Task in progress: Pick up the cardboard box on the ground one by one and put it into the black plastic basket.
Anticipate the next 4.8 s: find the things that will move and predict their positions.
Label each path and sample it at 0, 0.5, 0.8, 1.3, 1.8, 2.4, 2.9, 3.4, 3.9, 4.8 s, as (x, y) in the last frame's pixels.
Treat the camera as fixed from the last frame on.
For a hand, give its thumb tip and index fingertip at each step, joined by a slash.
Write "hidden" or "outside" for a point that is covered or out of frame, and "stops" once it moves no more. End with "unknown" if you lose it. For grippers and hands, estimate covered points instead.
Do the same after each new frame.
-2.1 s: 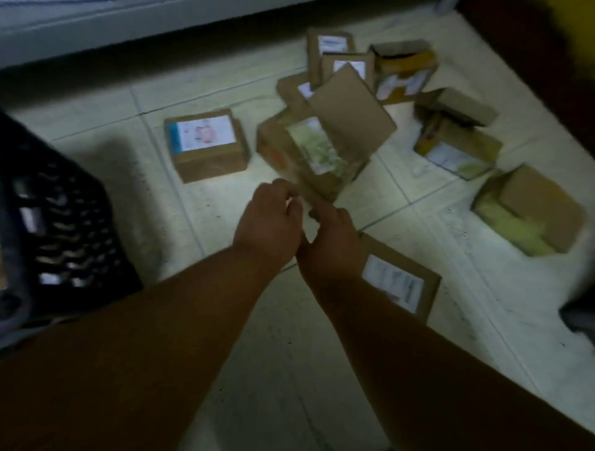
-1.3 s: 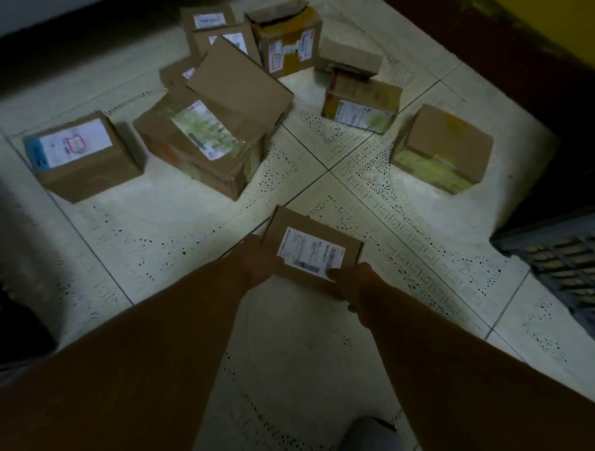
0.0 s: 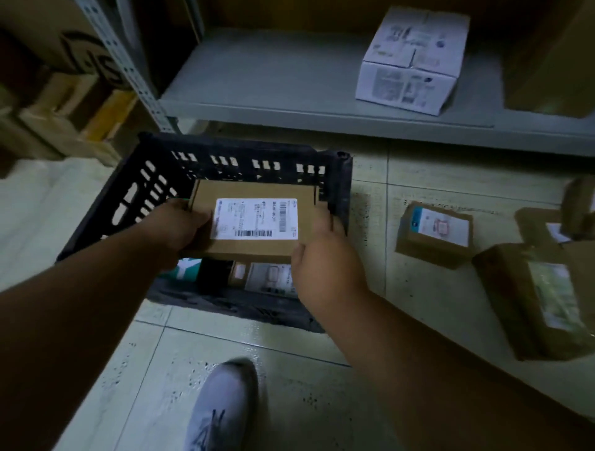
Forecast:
flat brown cardboard box with white label: (254, 219) (259, 260) (263, 270) (263, 275) (268, 279) stops
left hand: (210, 212)/(211, 214) (242, 246)/(238, 253) (236, 271)/(231, 262) (252, 266)/(243, 265) (299, 205)/(301, 202) (526, 286)/(548, 279) outside outside outside outside
right hand: (301, 247)/(311, 206) (282, 266)/(276, 234) (274, 264)/(270, 241) (276, 272)/(277, 254) (334, 221)/(336, 200) (523, 294)/(535, 270) outside outside outside outside

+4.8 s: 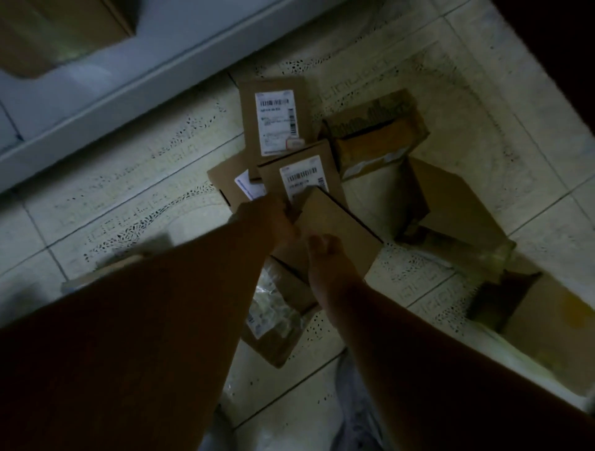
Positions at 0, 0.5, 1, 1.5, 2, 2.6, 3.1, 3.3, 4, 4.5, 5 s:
flat brown cardboard box with white label: (330, 237) (308, 251) outside hidden outside outside outside outside outside stops
left hand: (299, 231)/(286, 216) (267, 320)/(282, 305) unknown
right hand: (316, 234)/(319, 237) (329, 272)/(379, 262) unknown

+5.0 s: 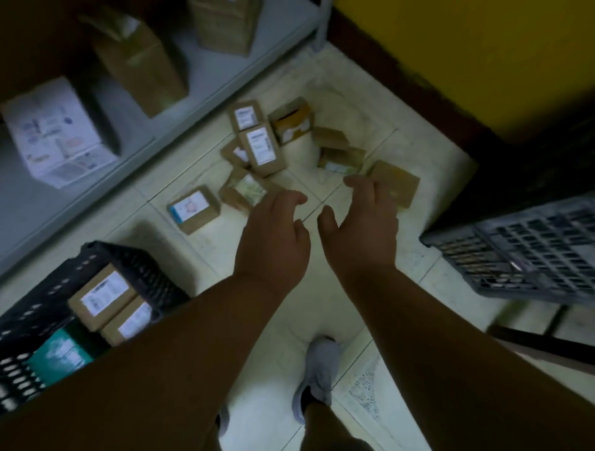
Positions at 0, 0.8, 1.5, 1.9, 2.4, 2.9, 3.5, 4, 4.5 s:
flat brown cardboard box with white label: (330, 139) (330, 139) (328, 140) (325, 143) (304, 104) (268, 101) (213, 127) (127, 240) (28, 353)
left hand: (298, 222)/(304, 197) (312, 110)/(314, 95) (316, 141)/(313, 129) (318, 136)/(314, 126) (293, 68)/(287, 74) (219, 74)/(221, 85) (162, 134)/(182, 150) (61, 278)/(60, 280) outside
right hand: (326, 208)/(344, 179) (329, 123)/(347, 104) (329, 135)/(341, 130) (335, 134)/(341, 131) (323, 68)/(336, 62) (286, 74)/(302, 85) (229, 88)/(234, 80) (134, 209)/(139, 193) (22, 331)/(19, 296)

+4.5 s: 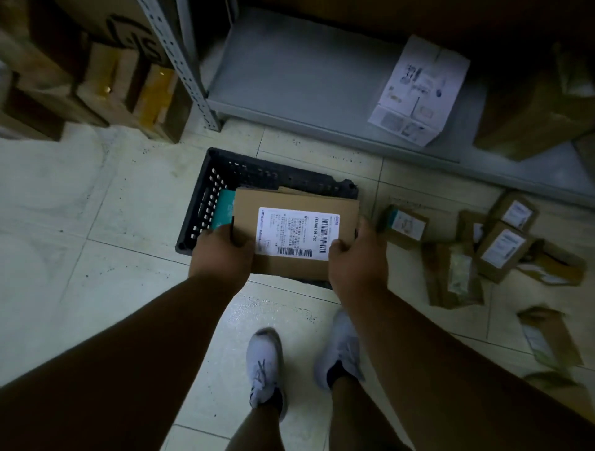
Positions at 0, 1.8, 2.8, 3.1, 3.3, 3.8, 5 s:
left hand: (249, 236)/(243, 238) (288, 220)/(289, 212) (449, 324)/(466, 291) outside outside outside (496, 252)/(493, 249)
right hand: (338, 238)/(361, 214) (295, 230)/(299, 219) (476, 342)/(523, 324) outside outside outside (499, 260)/(516, 260)

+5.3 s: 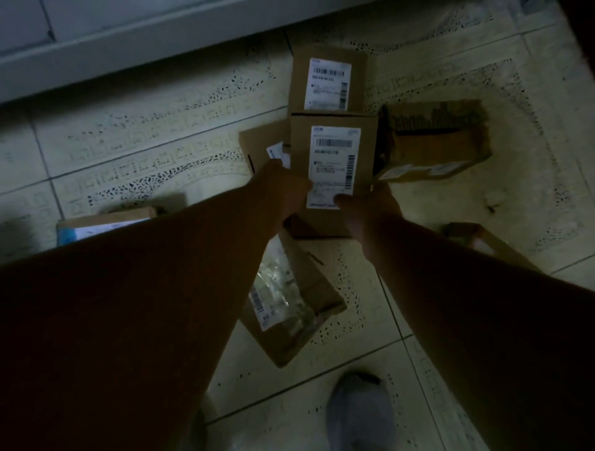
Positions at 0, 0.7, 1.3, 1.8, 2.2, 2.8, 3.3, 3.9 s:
flat brown cardboard box with white label: (332, 169) outside hidden hidden hidden outside outside outside

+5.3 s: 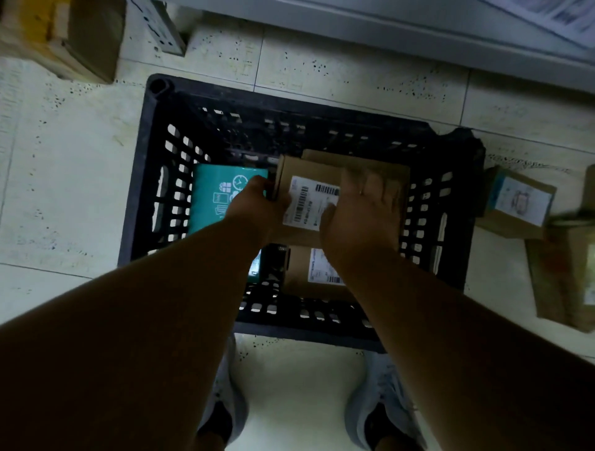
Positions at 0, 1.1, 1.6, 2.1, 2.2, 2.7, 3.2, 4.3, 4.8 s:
flat brown cardboard box with white label: (327, 205) (344, 186) (344, 186) (344, 186) (344, 186) hidden hidden hidden hidden
left hand: (287, 194)/(279, 186) (334, 207)/(353, 167) unknown
right hand: (328, 208)/(350, 163) (373, 215)/(385, 170) outside unknown

